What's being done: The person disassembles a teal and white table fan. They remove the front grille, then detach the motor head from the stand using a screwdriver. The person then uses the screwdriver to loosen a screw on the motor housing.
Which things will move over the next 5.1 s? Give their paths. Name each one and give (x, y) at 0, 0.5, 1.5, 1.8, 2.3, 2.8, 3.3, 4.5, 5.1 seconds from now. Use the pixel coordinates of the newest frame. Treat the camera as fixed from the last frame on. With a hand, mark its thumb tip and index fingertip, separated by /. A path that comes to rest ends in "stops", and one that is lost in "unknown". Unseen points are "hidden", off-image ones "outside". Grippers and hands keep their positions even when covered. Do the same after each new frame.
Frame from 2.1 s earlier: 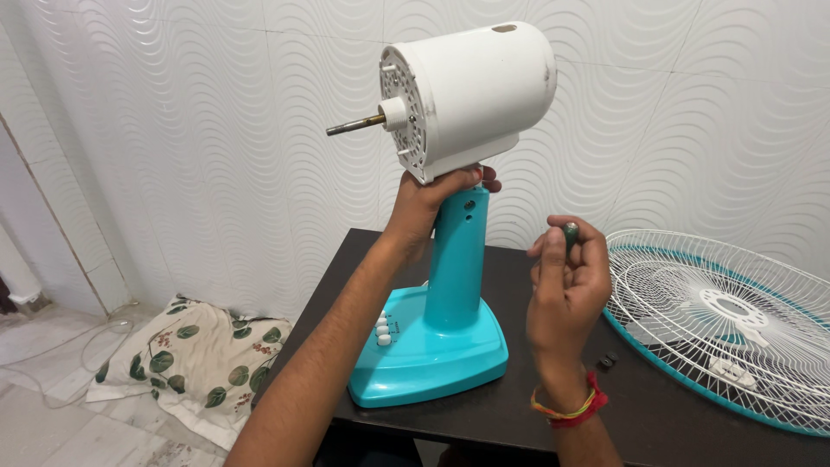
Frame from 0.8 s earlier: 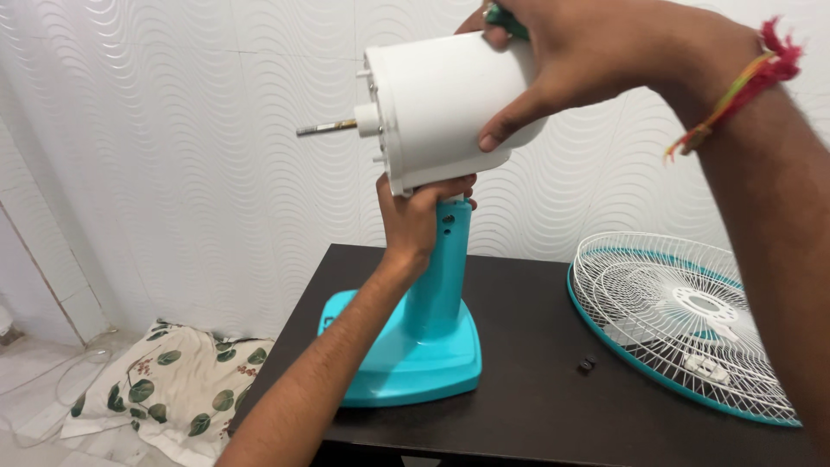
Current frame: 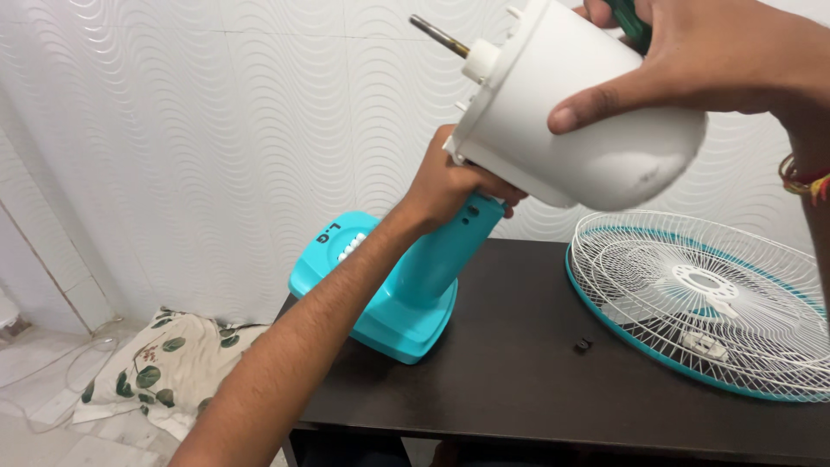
teal and white table fan body: (456, 236) (443, 258) (446, 288) (436, 292) (433, 292) (404, 272) (405, 268) (405, 267) (414, 266)
green screwdriver: (629, 23) (651, 135) (543, 369) (524, 384) (529, 378) (539, 366) (537, 363) (496, 206) (474, 223)
left hand: (504, 189)/(518, 174) (491, 248)/(514, 217) (425, 323)/(464, 297) (420, 323)/(460, 299) (435, 327)/(470, 284) (365, 214)/(321, 167) (365, 237)/(334, 218) (356, 234)/(322, 219) (314, 257)/(308, 271)
right hand: (571, 132)/(611, 39) (557, 226)/(626, 137) (443, 374)/(532, 350) (426, 380)/(512, 359) (440, 384)/(521, 350) (453, 387)/(528, 347) (456, 385)/(528, 345) (510, 186)/(499, 169) (479, 205)/(472, 187)

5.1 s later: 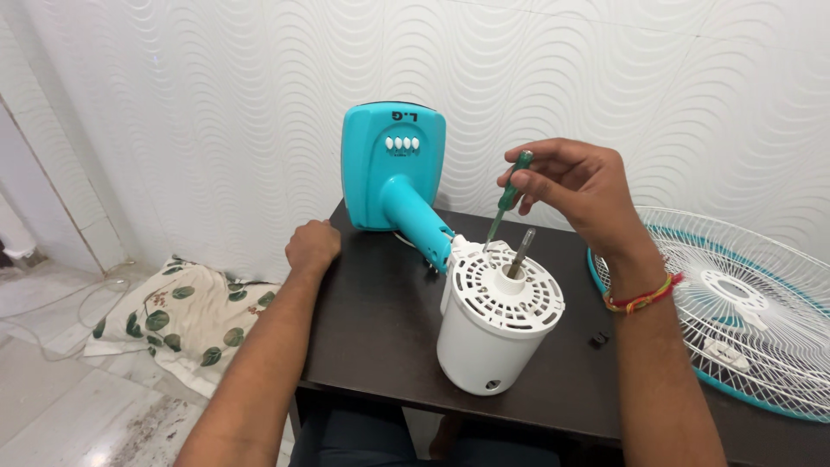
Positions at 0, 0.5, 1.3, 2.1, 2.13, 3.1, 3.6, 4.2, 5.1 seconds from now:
green screwdriver: (508, 197) (522, 187) (526, 192) (511, 215) (511, 216) (500, 208) (496, 198) (487, 191) (506, 216)
left hand: (327, 221)/(320, 234) (325, 223)/(323, 241) (331, 208)/(318, 207) (507, 182)/(511, 170) (507, 182)/(511, 170) (500, 184)/(503, 175) (505, 177)/(503, 166) (472, 187)/(479, 180) (509, 199)/(492, 201)
right hand: (517, 177)/(510, 157) (540, 163)/(526, 131) (546, 176)/(524, 150) (540, 206)/(520, 190) (538, 207)/(518, 191) (518, 205)/(496, 187) (514, 207)/(492, 182) (498, 213)/(472, 193) (531, 212)/(503, 189)

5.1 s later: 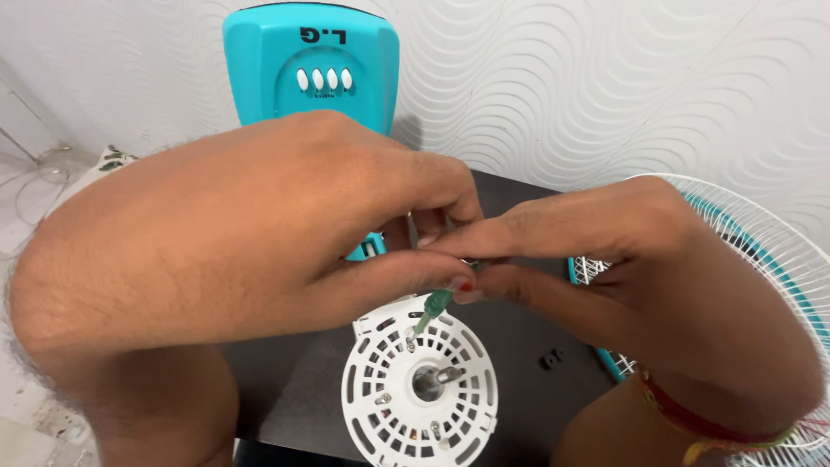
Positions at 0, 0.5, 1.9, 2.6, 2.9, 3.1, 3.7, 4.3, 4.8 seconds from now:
teal and white table fan body: (368, 249) (368, 249) (368, 249) (336, 226) (331, 230) (326, 236) (321, 243) (342, 238) (366, 232)
green screwdriver: (437, 302) (425, 300) (417, 288) (431, 238) (430, 238) (439, 246) (511, 243) (557, 303) (567, 187)
left hand: (445, 276)/(422, 261) (444, 281)/(434, 248) (416, 271)/(415, 249) (453, 388)/(439, 221) (445, 392)/(432, 205) (442, 403)/(443, 213) (443, 422)/(427, 190) (472, 428)/(333, 267) (426, 436)/(355, 264)
right hand: (477, 300)/(438, 255) (475, 302)/(433, 253) (434, 294)/(407, 245) (425, 250)/(421, 205) (430, 246)/(424, 209) (447, 239)/(445, 208) (554, 229)/(547, 198) (590, 315)/(606, 266) (606, 148)/(579, 151)

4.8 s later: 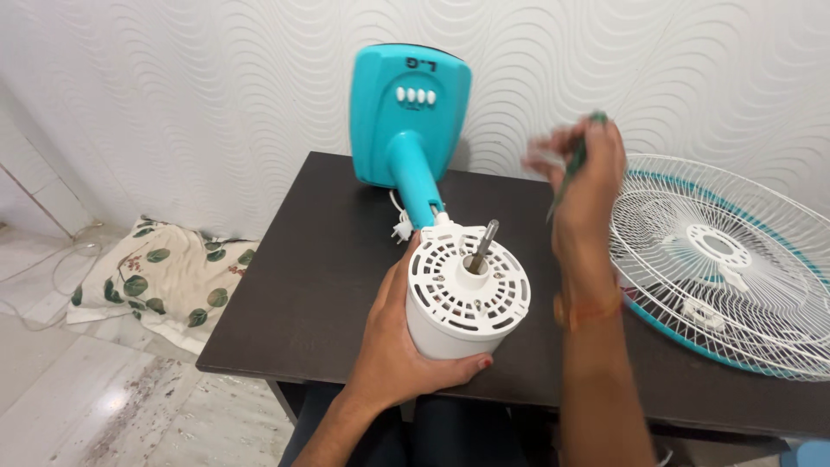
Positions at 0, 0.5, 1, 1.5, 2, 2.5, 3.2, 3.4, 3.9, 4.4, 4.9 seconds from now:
teal and white table fan body: (423, 205) (433, 203) (485, 223) (484, 225) (471, 221) (462, 212) (448, 241) (449, 242) (488, 213) stops
green screwdriver: (572, 166) (522, 108) (633, 144) (651, 162) (662, 180) (455, 239) (437, 227) (435, 224) (425, 219) (429, 208) (422, 204)
left hand: (487, 362)/(416, 232) (439, 370)/(415, 240) (398, 365)/(372, 225) (433, 339)/(357, 223) (410, 328)/(350, 230) (409, 330)/(340, 230) (411, 329)/(338, 229) (412, 331)/(341, 231) (361, 177)/(387, 138) (423, 166)/(468, 170) (411, 173)/(448, 175)
right hand: (597, 131)/(577, 137) (472, 124)/(510, 103) (564, 156)/(625, 144) (581, 166)/(640, 163) (714, 139)/(680, 144) (468, 233)/(486, 188) (446, 214)/(465, 176) (440, 213)/(460, 173) (426, 221)/(443, 171) (431, 225)/(430, 191) (412, 239)/(415, 206)

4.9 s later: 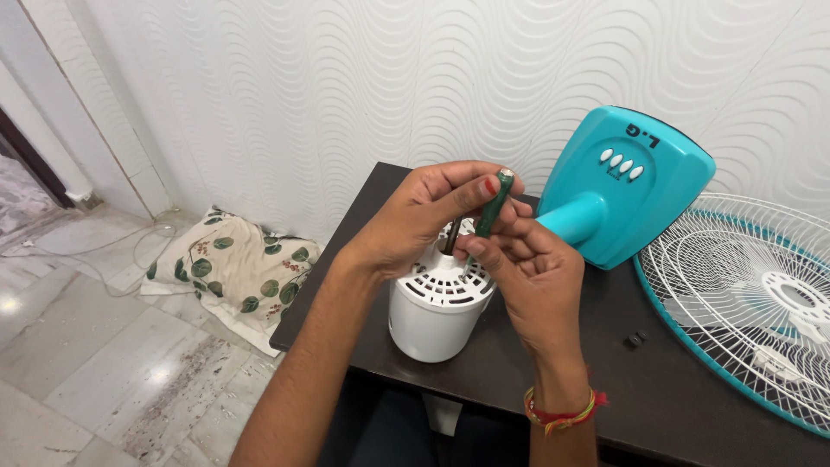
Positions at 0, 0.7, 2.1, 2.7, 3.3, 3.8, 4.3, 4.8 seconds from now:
green screwdriver: (490, 214) (481, 212) (476, 200) stops
left hand: (486, 183)/(518, 189) (487, 178)/(503, 186) (469, 157)/(508, 169) (473, 169)/(500, 175) (474, 166)/(509, 166) (479, 174)/(499, 173) (470, 154)/(516, 169) (470, 160)/(496, 184)
right hand: (476, 246)/(481, 216) (493, 212)/(474, 202) (480, 215)/(462, 218) (472, 228)/(467, 198) (485, 226)/(469, 216) (472, 226)/(477, 218) (477, 226)/(478, 225) (469, 224)/(472, 205)

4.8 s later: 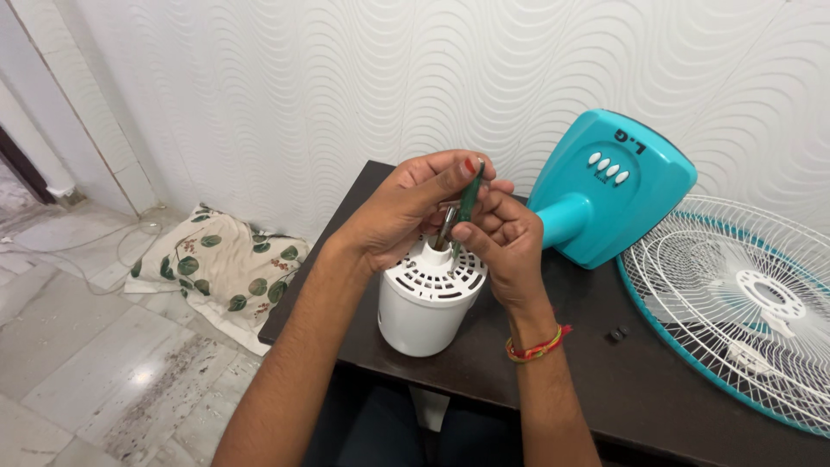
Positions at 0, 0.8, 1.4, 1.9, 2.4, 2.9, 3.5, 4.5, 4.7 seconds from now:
green screwdriver: (467, 208) (466, 205) (458, 211) (460, 206) (458, 213) (462, 213) (460, 216) (454, 223) (453, 221)
left hand: (461, 163)/(486, 187) (464, 160)/(495, 168) (462, 161)/(480, 170) (455, 155)/(489, 172) (456, 163)/(482, 180) (455, 160)/(493, 186) (455, 169)/(478, 186) stops
right hand: (459, 226)/(462, 207) (466, 223)/(460, 209) (452, 229)/(457, 222) (457, 228)/(453, 224) (452, 231)/(450, 209) (451, 236)/(453, 218) (452, 241)/(462, 221) (453, 245)/(459, 233) (447, 246)/(453, 234)

